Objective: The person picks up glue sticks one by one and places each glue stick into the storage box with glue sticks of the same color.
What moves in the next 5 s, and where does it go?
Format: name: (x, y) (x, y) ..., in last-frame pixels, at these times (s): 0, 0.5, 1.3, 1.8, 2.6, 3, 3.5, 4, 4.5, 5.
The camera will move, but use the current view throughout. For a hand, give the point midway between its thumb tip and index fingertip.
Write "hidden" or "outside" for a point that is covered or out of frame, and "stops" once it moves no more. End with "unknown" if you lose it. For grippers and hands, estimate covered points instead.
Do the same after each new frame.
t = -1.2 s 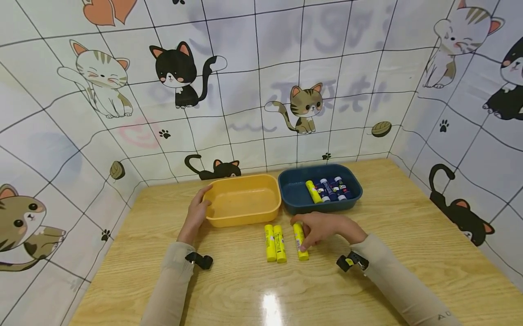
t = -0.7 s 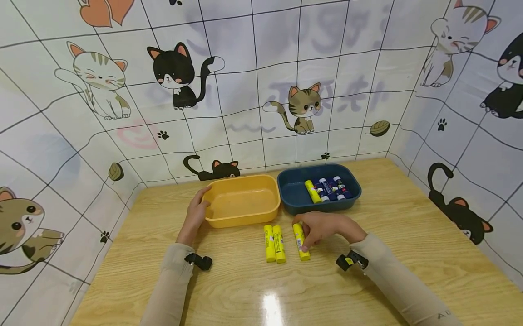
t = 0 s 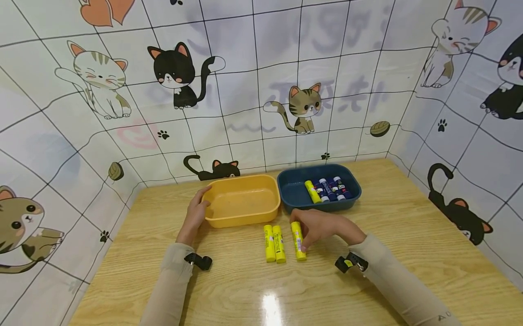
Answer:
yellow glue stick: (298, 241) (294, 248) (292, 246) (291, 240) (289, 231) (288, 222) (271, 192) (265, 192) (264, 199) (269, 198)
right hand: (299, 237) (295, 237) (295, 244) (293, 238) (289, 222) (287, 214) (270, 184) (263, 185) (263, 191) (262, 187)

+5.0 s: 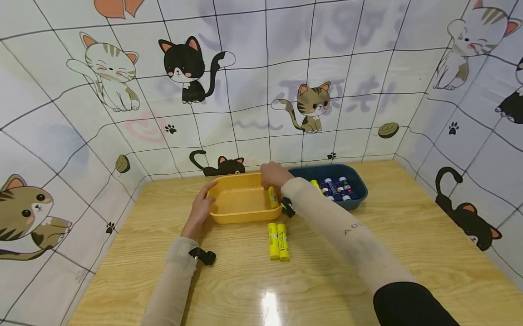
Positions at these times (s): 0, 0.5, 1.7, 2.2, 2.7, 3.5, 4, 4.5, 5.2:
yellow glue stick: (315, 186) (315, 186) (314, 190) (314, 184) (305, 177) (289, 175) (276, 180) (269, 185) (267, 193)
right hand: (268, 185) (298, 176) (312, 185) (310, 178) (302, 171) (285, 169) (273, 174) (267, 178) (266, 185)

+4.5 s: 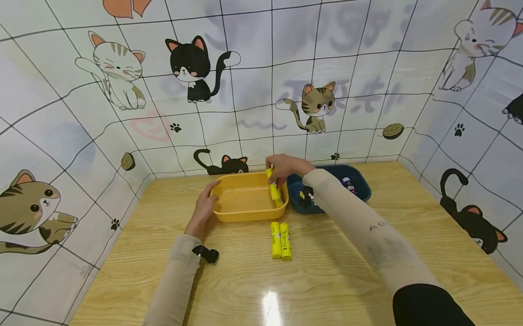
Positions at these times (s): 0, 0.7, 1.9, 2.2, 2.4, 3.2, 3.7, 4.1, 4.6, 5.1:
yellow glue stick: (273, 185) (270, 193) stops
right hand: (271, 178) (269, 184) (272, 190) (269, 184) (269, 184) (288, 215) (290, 224) (287, 228) stops

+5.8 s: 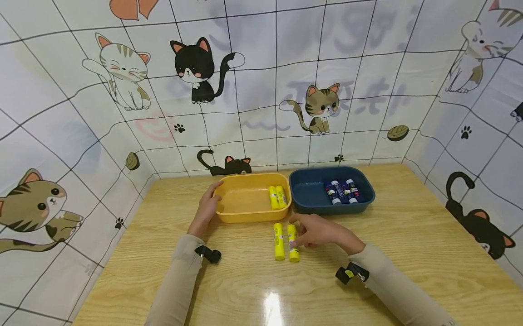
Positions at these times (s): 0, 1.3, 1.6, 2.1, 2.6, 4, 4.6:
yellow glue stick: (293, 243) (297, 242) (297, 240) (298, 237) (297, 232) (289, 213) (274, 197)
right hand: (294, 234) (296, 238) (296, 236) (297, 234) (296, 227) (287, 204) (272, 190)

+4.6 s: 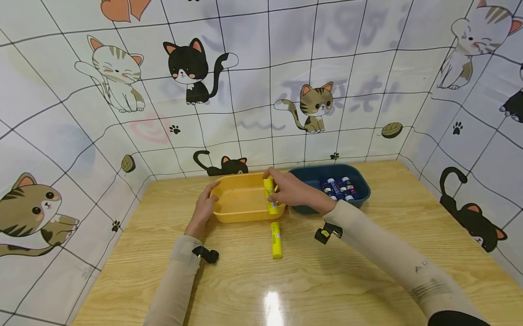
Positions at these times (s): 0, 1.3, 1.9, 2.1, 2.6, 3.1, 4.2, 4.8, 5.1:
yellow glue stick: (270, 197) (257, 185) (261, 191) (262, 194) stops
right hand: (268, 189) (255, 178) (259, 185) (260, 187) (262, 188) (262, 191) (261, 191) (257, 181) (254, 179)

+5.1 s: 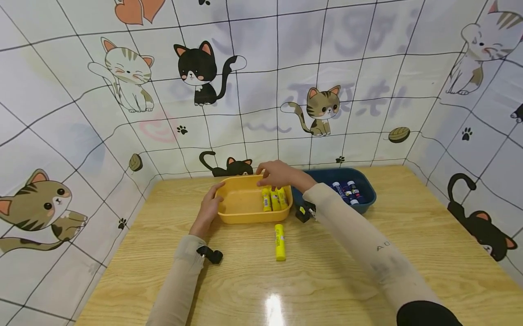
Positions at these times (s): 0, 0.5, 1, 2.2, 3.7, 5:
right hand: (259, 180) (263, 195) (276, 216) (279, 235) (280, 240) (280, 231)

